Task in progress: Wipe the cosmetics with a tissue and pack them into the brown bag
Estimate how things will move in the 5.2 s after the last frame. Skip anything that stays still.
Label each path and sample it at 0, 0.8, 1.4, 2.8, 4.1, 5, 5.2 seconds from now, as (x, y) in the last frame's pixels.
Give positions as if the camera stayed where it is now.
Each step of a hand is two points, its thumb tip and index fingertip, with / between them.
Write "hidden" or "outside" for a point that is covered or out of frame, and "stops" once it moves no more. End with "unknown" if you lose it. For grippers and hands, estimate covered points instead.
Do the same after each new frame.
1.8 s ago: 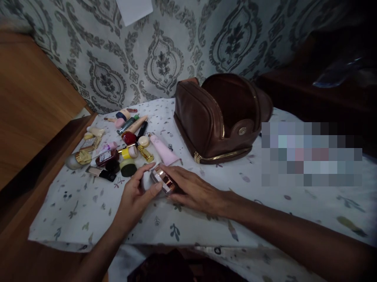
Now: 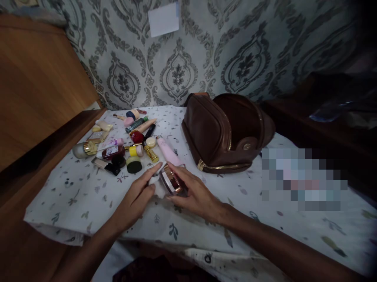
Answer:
round clear jar with pink and rose-gold lid: (171, 180) (178, 182) (181, 183) (178, 172) (182, 168) (182, 169) (179, 176)
white tissue: (156, 183) (177, 176) (179, 177) (169, 195) (178, 185) (161, 178) (164, 184)
left hand: (157, 181)/(163, 163) (161, 194)/(182, 182) (163, 193)/(186, 183) (166, 188)/(176, 184) (166, 191)/(178, 188) (169, 172)/(167, 161) (180, 177)/(174, 163)
right hand: (167, 197)/(165, 162) (170, 199)/(168, 160) (171, 200)/(170, 164) (177, 185)/(173, 160) (195, 157)/(182, 167) (178, 183)/(181, 154) (177, 188)/(178, 157)

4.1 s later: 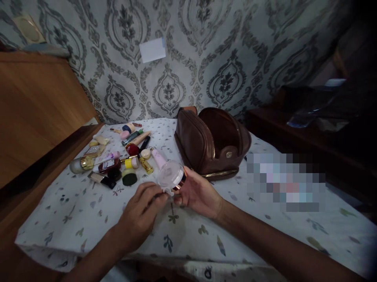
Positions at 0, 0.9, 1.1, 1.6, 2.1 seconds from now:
round clear jar with pink and rose-gold lid: (172, 177) (172, 179) (169, 185) (176, 181) (196, 168)
white tissue: (168, 193) (152, 188) (155, 193) (159, 186) (176, 166)
left hand: (157, 201)/(168, 197) (159, 182)/(158, 172) (169, 186)/(165, 173) (171, 180)/(169, 168) (198, 166)/(185, 161)
right hand: (182, 166)/(172, 176) (169, 192)/(171, 164) (169, 197)/(168, 167) (182, 183)/(178, 165) (194, 185)/(198, 145)

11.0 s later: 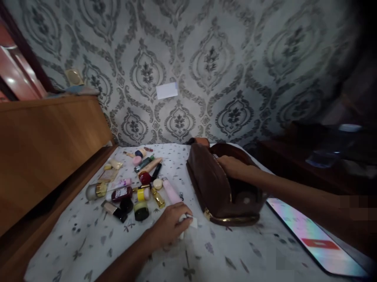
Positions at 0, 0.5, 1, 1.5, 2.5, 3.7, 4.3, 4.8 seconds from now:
white tissue: (190, 222) (120, 168) (141, 186) (174, 213) (96, 182) (184, 227) (159, 210) (169, 211)
square gold compact with silver glitter lid: (108, 175) (108, 175) (106, 187) (185, 211) (181, 211) hidden (176, 218) (178, 218)
left hand: (191, 218)/(194, 221) (121, 168)/(124, 168) (120, 171)/(114, 167) (187, 227)/(180, 198) (103, 185)/(101, 179) (183, 227)/(185, 209) (157, 211)/(162, 208) (168, 209)/(176, 195)
right hand: (217, 167)/(216, 170) (219, 191)/(211, 182) (179, 217)/(171, 213) (182, 205)/(171, 207) (187, 207)/(173, 208) (174, 232)/(178, 230) (174, 231)/(170, 215) (176, 232)/(171, 214)

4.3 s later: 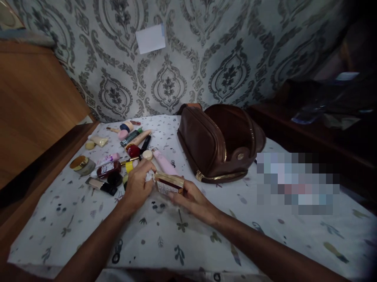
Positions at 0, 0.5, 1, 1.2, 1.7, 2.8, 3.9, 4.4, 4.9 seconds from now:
white tissue: (150, 177) (161, 176) (160, 174) (159, 173) (157, 175) (163, 177) (159, 179) (159, 181) (161, 177)
square gold compact with silver glitter lid: (169, 184) (172, 184) (176, 192) (169, 189) (172, 192) (175, 186) (173, 190) (173, 191) (176, 184)
left hand: (148, 179)/(154, 175) (160, 174)/(167, 160) (172, 184)/(181, 180) (160, 170)/(165, 170) (157, 169)/(161, 166) (163, 176)/(167, 174) (162, 171)/(165, 174) (158, 167)/(165, 171) (160, 170)/(166, 171)
right hand: (167, 194)/(162, 181) (170, 195)/(164, 179) (167, 195)/(160, 184) (166, 195)/(160, 180) (167, 197)/(162, 184) (177, 187)/(176, 177) (176, 196)/(174, 178) (176, 192)/(174, 179) (180, 182)/(182, 171)

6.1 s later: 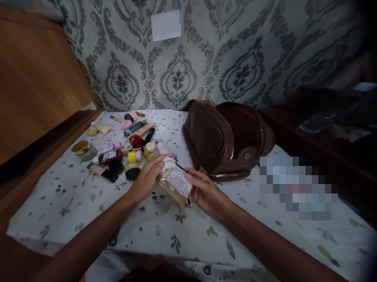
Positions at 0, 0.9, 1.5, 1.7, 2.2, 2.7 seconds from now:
white tissue: (167, 163) (164, 163) (170, 168) (169, 165) (162, 158) (177, 171)
square gold compact with silver glitter lid: (177, 184) (183, 177) (188, 171) (184, 171) (178, 172) (182, 164)
left hand: (165, 160)/(175, 158) (167, 163)/(173, 158) (171, 170)/(179, 162) (168, 167)/(175, 160) (162, 161)/(169, 153) (173, 175)/(184, 168)
right hand: (184, 175)/(179, 174) (187, 177)/(179, 168) (190, 167)/(186, 163) (190, 166)/(184, 165) (185, 179)/(178, 163) (188, 174)/(186, 156)

